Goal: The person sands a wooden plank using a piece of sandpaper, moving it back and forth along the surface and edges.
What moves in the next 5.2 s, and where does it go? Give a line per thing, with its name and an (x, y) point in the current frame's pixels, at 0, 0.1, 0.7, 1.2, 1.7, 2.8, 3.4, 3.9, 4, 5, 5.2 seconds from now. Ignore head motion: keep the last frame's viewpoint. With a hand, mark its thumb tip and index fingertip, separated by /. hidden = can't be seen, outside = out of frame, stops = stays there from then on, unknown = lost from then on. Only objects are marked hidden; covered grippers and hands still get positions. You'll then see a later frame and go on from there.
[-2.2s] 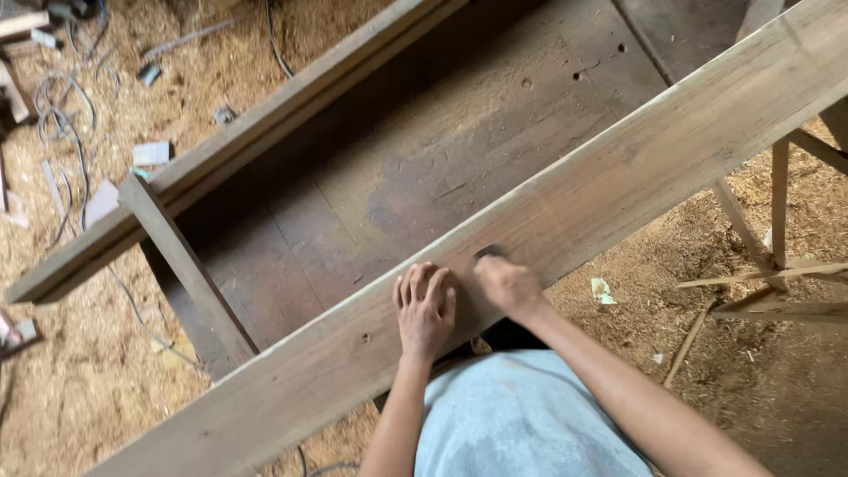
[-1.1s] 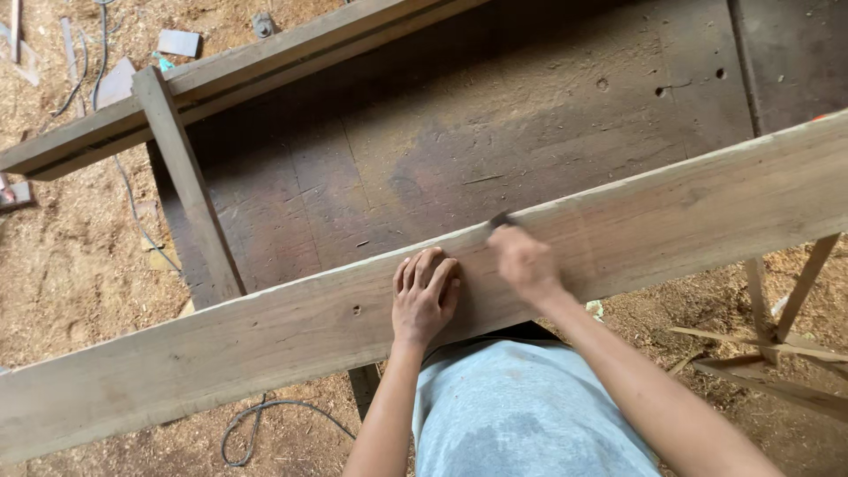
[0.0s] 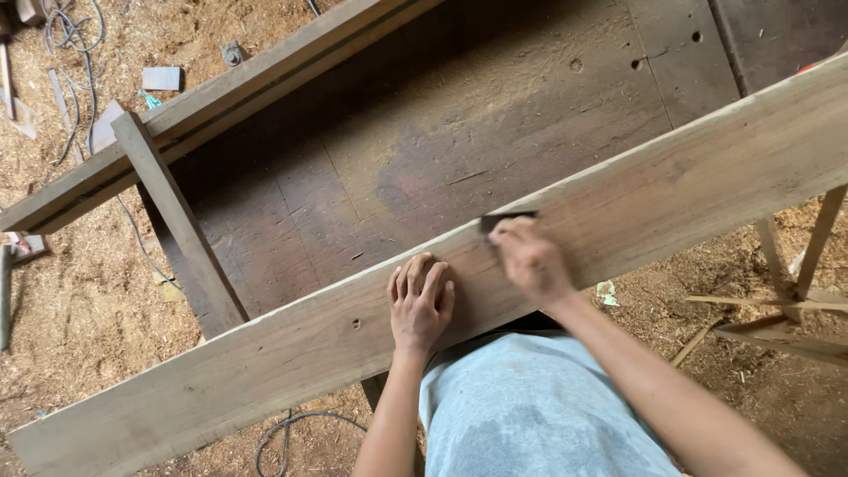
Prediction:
dark sandpaper piece: (505, 225) (470, 260) (506, 233) (493, 271) (518, 230) (524, 228) (499, 275) (550, 231) (507, 263) (515, 282) (569, 258)
left hand: (448, 286)/(442, 266) (449, 288)/(444, 265) (447, 285)/(440, 265) (441, 284)/(435, 263) (439, 286)/(433, 264) (441, 285)/(435, 265) (444, 286)/(437, 265) (444, 285)/(438, 266) (444, 285)/(438, 266) (466, 308)/(474, 273) (463, 309)/(472, 275)
right hand: (496, 250)/(488, 245) (488, 260)/(479, 259) (505, 261)/(494, 255) (509, 279)/(496, 278) (517, 259)/(509, 256) (523, 258)/(514, 255) (516, 282)/(507, 279) (534, 262)/(524, 263) (529, 276)/(518, 279) (517, 289)/(514, 283) (546, 277)/(541, 270)

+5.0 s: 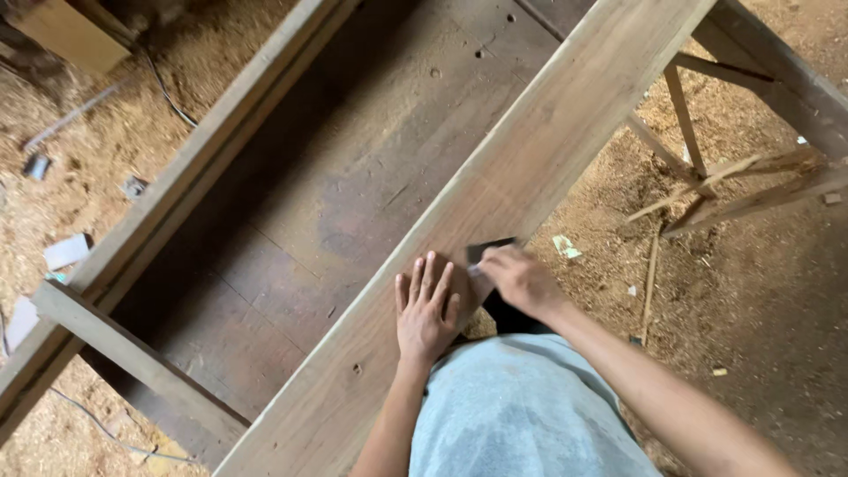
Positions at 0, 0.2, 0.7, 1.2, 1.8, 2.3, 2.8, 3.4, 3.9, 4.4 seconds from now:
dark sandpaper piece: (488, 254) (521, 213) (483, 255) (501, 234) (512, 213) (461, 252) (468, 248) (487, 234) (485, 255) (530, 210)
left hand: (456, 296)/(448, 262) (454, 298)/(448, 264) (453, 296)/(448, 263) (452, 298)/(446, 266) (460, 297)/(454, 266) (443, 287)/(429, 252) (440, 281)/(424, 249) (447, 281)/(434, 244) (459, 275)/(443, 238) (490, 243)/(469, 207)
right hand: (492, 259)/(488, 256) (511, 237)/(504, 234) (489, 248)/(487, 251) (501, 253)/(491, 251) (503, 233)/(500, 231) (476, 243)/(466, 241) (477, 258)/(470, 253) (496, 252)/(481, 238) (495, 261)/(483, 250) (524, 240)/(513, 231)

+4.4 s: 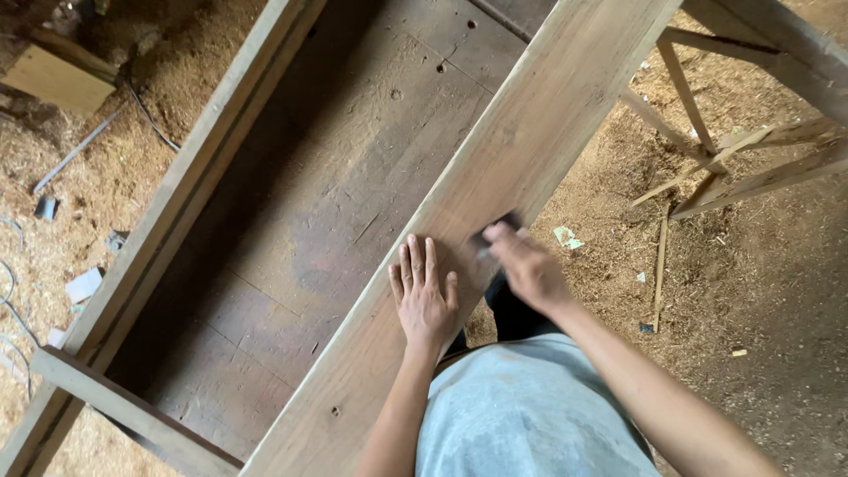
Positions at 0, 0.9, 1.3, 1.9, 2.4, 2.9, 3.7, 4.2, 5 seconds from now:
dark sandpaper piece: (496, 233) (461, 185) (495, 134) (495, 139) (472, 167) (472, 175) (453, 203) (482, 186) (482, 163)
left hand: (452, 275)/(426, 240) (455, 253)/(429, 229) (455, 252)/(431, 227) (454, 255)/(431, 230) (455, 255)/(432, 230) (454, 254)/(429, 229) (447, 259)/(427, 232) (440, 267)/(418, 239) (439, 268)/(416, 240)
right hand: (491, 265)/(480, 256) (464, 203)/(460, 203) (499, 147)/(492, 147) (489, 161)/(484, 160) (480, 187)/(470, 172) (477, 197)/(473, 194) (456, 233)/(458, 211) (468, 217)/(486, 178) (472, 192)/(468, 188)

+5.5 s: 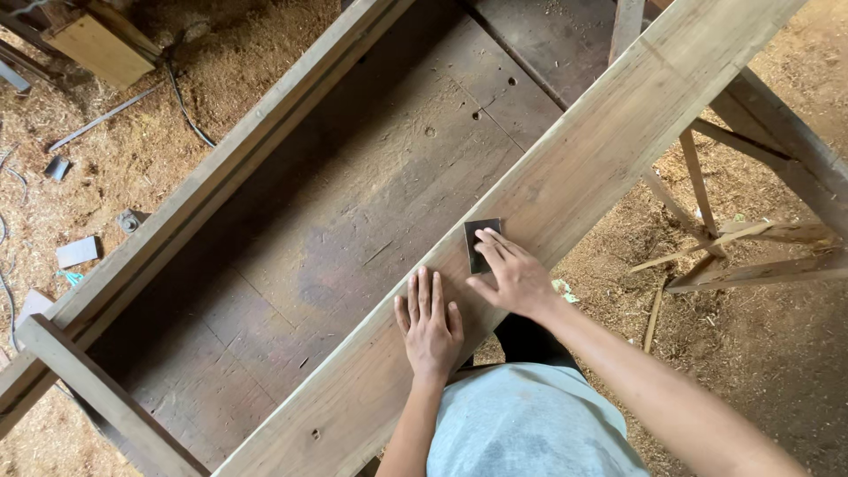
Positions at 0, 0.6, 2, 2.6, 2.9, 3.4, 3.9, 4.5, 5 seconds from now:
dark sandpaper piece: (482, 244) (513, 224) (453, 257) (490, 233) (510, 218) (524, 228) (491, 273) (534, 233) (541, 247)
left hand: (450, 304)/(433, 273) (452, 301)/(436, 269) (451, 304)/(433, 273) (449, 304)/(433, 273) (448, 303)/(431, 272) (448, 305)/(432, 273) (458, 306)/(452, 272) (471, 311)/(461, 274) (473, 305)/(466, 270)
right hand: (471, 276)/(481, 238) (499, 231)/(508, 223) (460, 259)/(460, 253) (483, 264)/(492, 270) (497, 249)/(503, 255) (510, 257)/(514, 264) (491, 278)/(498, 277) (514, 262)/(520, 269) (517, 274)/(524, 274)

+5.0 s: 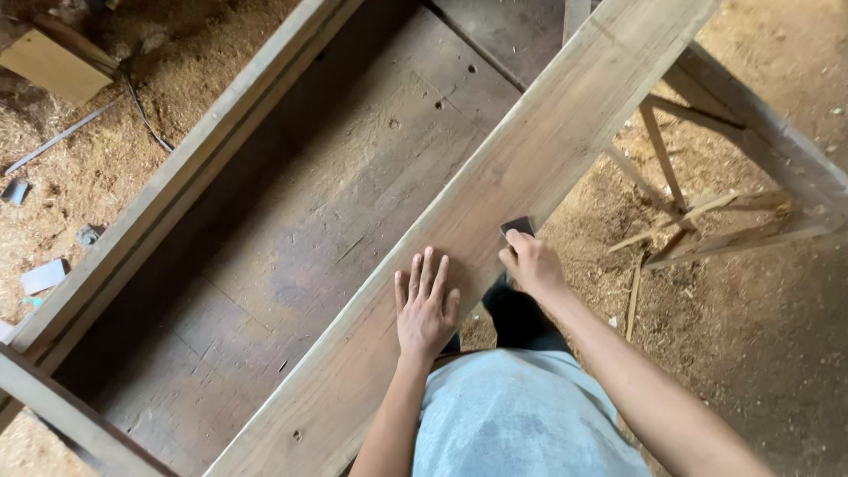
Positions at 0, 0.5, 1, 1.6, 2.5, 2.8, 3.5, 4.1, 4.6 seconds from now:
dark sandpaper piece: (517, 229) (524, 208) (503, 195) (542, 105) (522, 188) (517, 201) (565, 162) (560, 166) (584, 86)
left hand: (454, 291)/(443, 258) (479, 255)/(463, 220) (496, 230)/(478, 198) (487, 226)/(467, 199) (500, 243)/(487, 209) (492, 242)/(478, 207) (490, 240)/(475, 205) (530, 190)/(502, 159) (555, 156)/(532, 131)
right hand: (496, 258)/(503, 258) (512, 230)/(517, 224) (515, 193)/(509, 189) (554, 134)/(544, 125) (528, 196)/(523, 195) (538, 197)/(533, 194) (553, 191)/(553, 181) (569, 177)/(559, 166) (591, 113)/(578, 105)

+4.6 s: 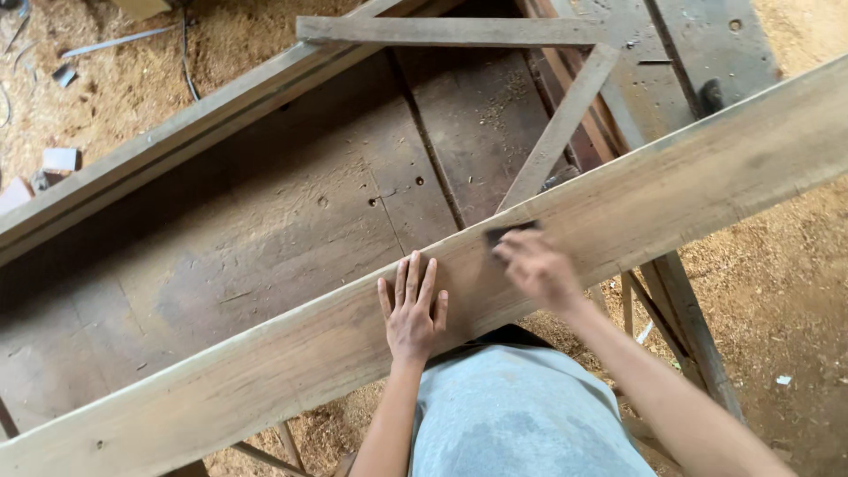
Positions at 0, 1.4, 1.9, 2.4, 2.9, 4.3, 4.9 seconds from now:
dark sandpaper piece: (510, 237) (374, 282) (381, 273) (387, 258) (345, 285) (262, 318) (272, 310)
left hand: (443, 293)/(431, 261) (376, 320)/(367, 296) (370, 323)/(367, 303) (369, 322)/(361, 301) (320, 347)/(308, 334) (240, 353)/(222, 325) (241, 350)/(223, 323)
right hand: (504, 266)/(494, 252) (387, 271)/(381, 265) (390, 277)/(376, 261) (394, 265)/(394, 252) (350, 287)/(344, 266) (262, 322)/(258, 299) (259, 316)/(260, 292)

